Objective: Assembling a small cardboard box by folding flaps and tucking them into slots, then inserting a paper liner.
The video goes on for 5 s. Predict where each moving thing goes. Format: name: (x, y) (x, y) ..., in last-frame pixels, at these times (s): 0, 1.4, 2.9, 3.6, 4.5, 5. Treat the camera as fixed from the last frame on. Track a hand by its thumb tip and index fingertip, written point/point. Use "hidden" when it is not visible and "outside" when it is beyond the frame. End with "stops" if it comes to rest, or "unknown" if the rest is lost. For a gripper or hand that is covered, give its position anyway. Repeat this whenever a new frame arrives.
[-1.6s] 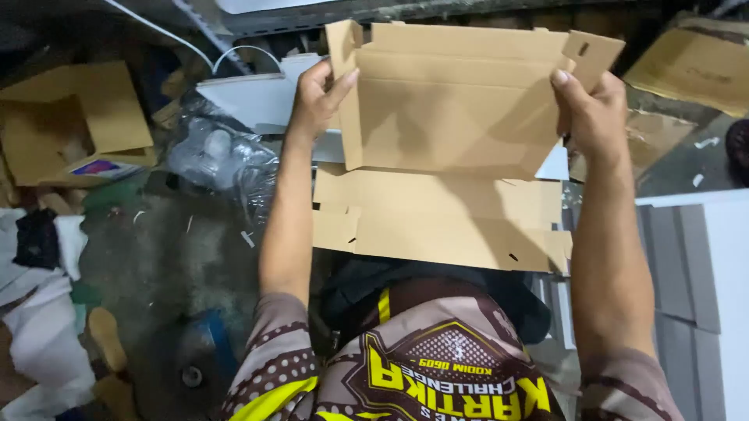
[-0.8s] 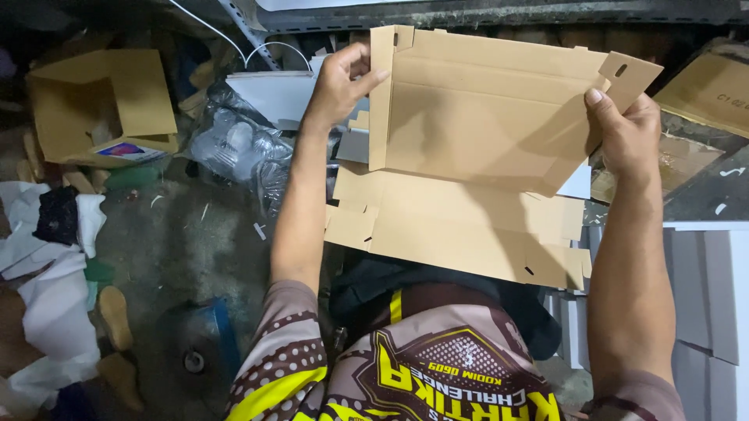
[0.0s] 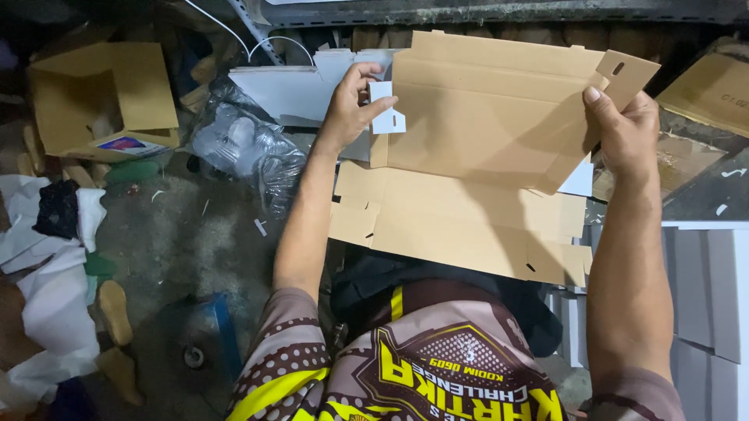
brown and white folding cardboard box: (470, 167) (478, 163) (460, 170) (477, 176) (476, 183) (474, 182)
left hand: (394, 99)/(382, 72) (377, 49)/(392, 47) (381, 60)/(372, 91) (409, 85)/(415, 89) (403, 95)/(402, 88) (407, 95)/(403, 84)
right hand: (592, 89)/(592, 83) (618, 86)/(603, 67) (556, 98)/(546, 92) (572, 130)/(589, 98) (580, 114)/(576, 120) (567, 114)/(594, 130)

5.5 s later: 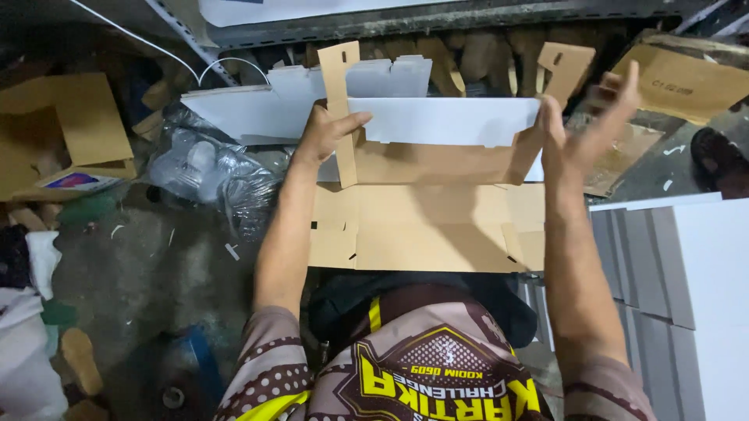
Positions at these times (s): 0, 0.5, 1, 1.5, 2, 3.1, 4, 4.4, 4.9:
left hand: (369, 116)/(363, 112) (357, 116)/(358, 100) (429, 120)/(423, 119) (424, 119)/(410, 126) (431, 120)/(418, 125) (363, 126)/(351, 135) (415, 166)/(406, 107) (359, 101)/(394, 96) (419, 104)/(406, 102)
right hand: (551, 89)/(635, 67) (441, 129)/(455, 118) (444, 130)/(454, 118) (468, 129)/(466, 117) (444, 125)/(454, 122) (455, 123)/(472, 119) (504, 136)/(508, 124) (519, 90)/(532, 82) (501, 86)/(502, 73)

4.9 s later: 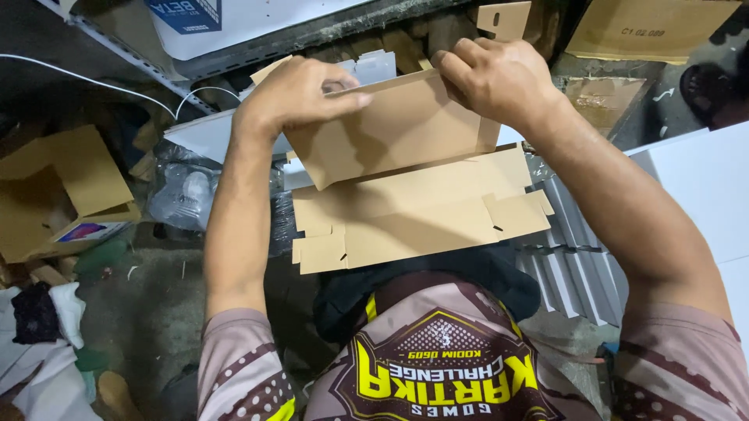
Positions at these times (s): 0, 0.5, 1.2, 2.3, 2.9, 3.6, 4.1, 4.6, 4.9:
left hand: (365, 102)/(357, 101) (390, 97)/(336, 100) (388, 71)/(340, 69) (384, 96)/(370, 97) (366, 93)/(344, 104) (328, 103)/(329, 114) (321, 102)/(333, 103) (329, 103)/(341, 100) (327, 102)/(331, 113)
right hand: (447, 68)/(444, 55) (462, 56)/(460, 65) (406, 61)/(413, 68) (411, 88)/(426, 65) (398, 83)/(413, 79) (383, 89)/(411, 90) (471, 85)/(476, 67) (463, 83)/(482, 86) (458, 81)/(472, 81)

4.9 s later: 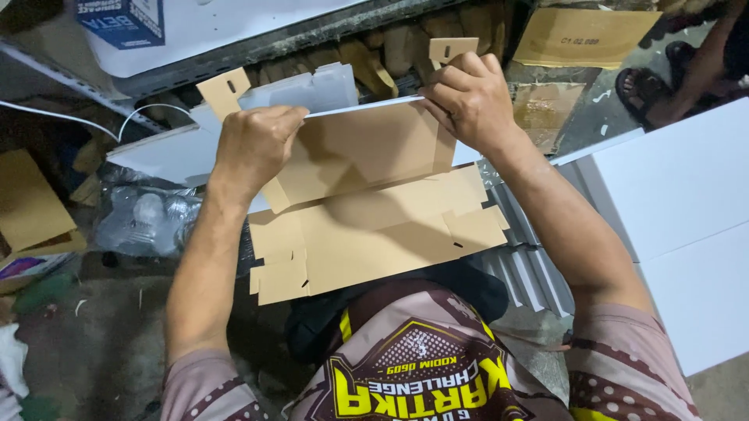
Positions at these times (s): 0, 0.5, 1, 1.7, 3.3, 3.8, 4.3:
brown and white folding cardboard box: (369, 189) (369, 188) (363, 191) (365, 190) (372, 179) (372, 175) (363, 156)
left hand: (287, 118)/(292, 129) (301, 121)/(302, 125) (389, 107)/(389, 114) (246, 122)/(257, 144) (243, 113)/(245, 137) (247, 108)/(259, 100) (256, 120)/(261, 113)
right hand: (417, 94)/(431, 94) (405, 98)/(421, 100) (401, 105)/(410, 103) (412, 100)/(420, 98) (397, 78)/(399, 71) unknown

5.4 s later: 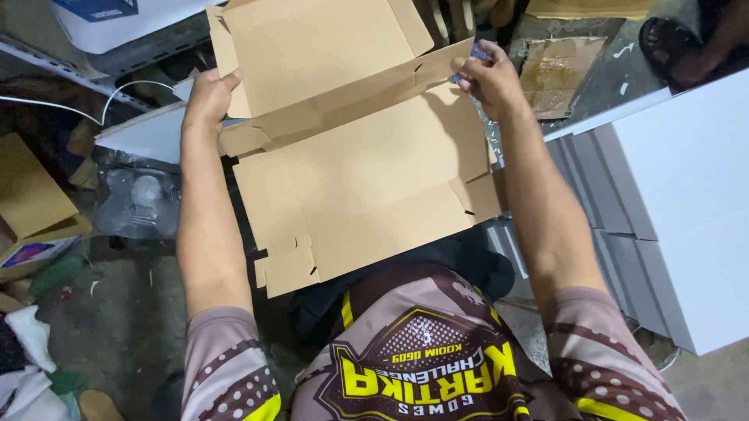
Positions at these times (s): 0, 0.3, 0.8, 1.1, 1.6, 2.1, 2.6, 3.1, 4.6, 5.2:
brown and white folding cardboard box: (351, 129) (351, 128) (345, 135) (348, 137) (348, 137) (349, 145) (354, 146) (347, 147) (343, 137) (329, 134)
left hand: (243, 69)/(248, 67) (241, 68)/(249, 70) (246, 67)/(253, 68) (250, 70)/(259, 68) (247, 68)/(222, 87) (373, 93)/(377, 96) (438, 95)/(423, 108) (442, 107)/(429, 109) (417, 108)/(422, 116) (423, 111)/(430, 113)
right hand: (456, 60)/(477, 44) (443, 96)/(447, 84) (447, 103)/(435, 95) (441, 122)/(438, 87) (436, 125)/(419, 103) (435, 122)/(423, 104) (462, 150)/(453, 134) (466, 241)/(460, 222) (451, 174)/(438, 153) (448, 163)/(460, 180)

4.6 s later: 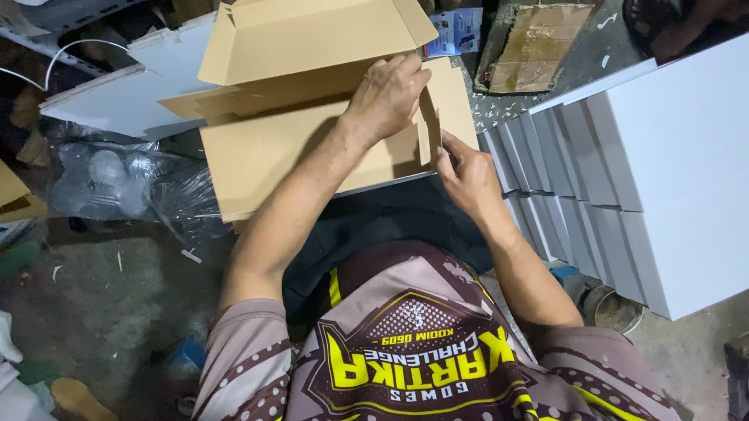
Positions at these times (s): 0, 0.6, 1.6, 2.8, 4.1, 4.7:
brown and white folding cardboard box: (328, 111) (313, 107) (320, 106) (320, 101) (327, 104) (330, 112)
left hand: (408, 80)/(413, 89) (414, 83)/(422, 86) (418, 95)/(424, 102) (408, 110)/(440, 96) (429, 182)/(423, 166) (414, 182)/(426, 176)
right hand: (445, 153)/(430, 129) (440, 140)/(452, 159) (442, 143)/(451, 155) (438, 131)/(445, 140) (455, 133)/(448, 135) (449, 177)/(447, 168)

